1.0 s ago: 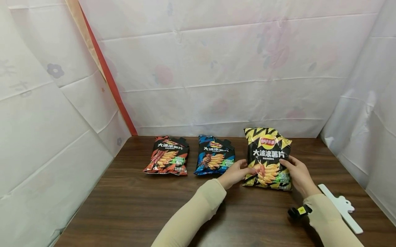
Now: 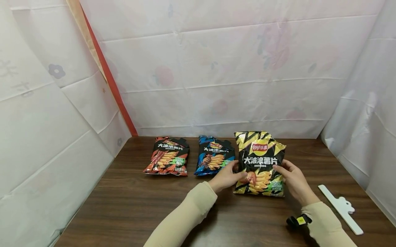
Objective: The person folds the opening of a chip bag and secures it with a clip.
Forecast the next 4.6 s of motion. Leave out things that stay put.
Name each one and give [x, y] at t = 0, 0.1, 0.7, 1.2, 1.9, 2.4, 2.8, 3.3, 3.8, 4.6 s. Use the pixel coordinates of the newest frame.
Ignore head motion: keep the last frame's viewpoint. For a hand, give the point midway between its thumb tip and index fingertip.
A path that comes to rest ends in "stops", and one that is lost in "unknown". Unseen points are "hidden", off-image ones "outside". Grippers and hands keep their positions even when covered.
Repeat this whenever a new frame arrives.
yellow and black chip bag: [260, 164] [258, 165] [248, 169] [239, 170] [228, 173] [221, 175] stops
left hand: [238, 167] [237, 167] [227, 167] [219, 169] [206, 172] [199, 175] [199, 175] [199, 175] [197, 175] [196, 157]
right hand: [271, 161] [269, 162] [258, 168] [248, 169] [237, 172] [233, 172] [240, 161] [237, 162] stops

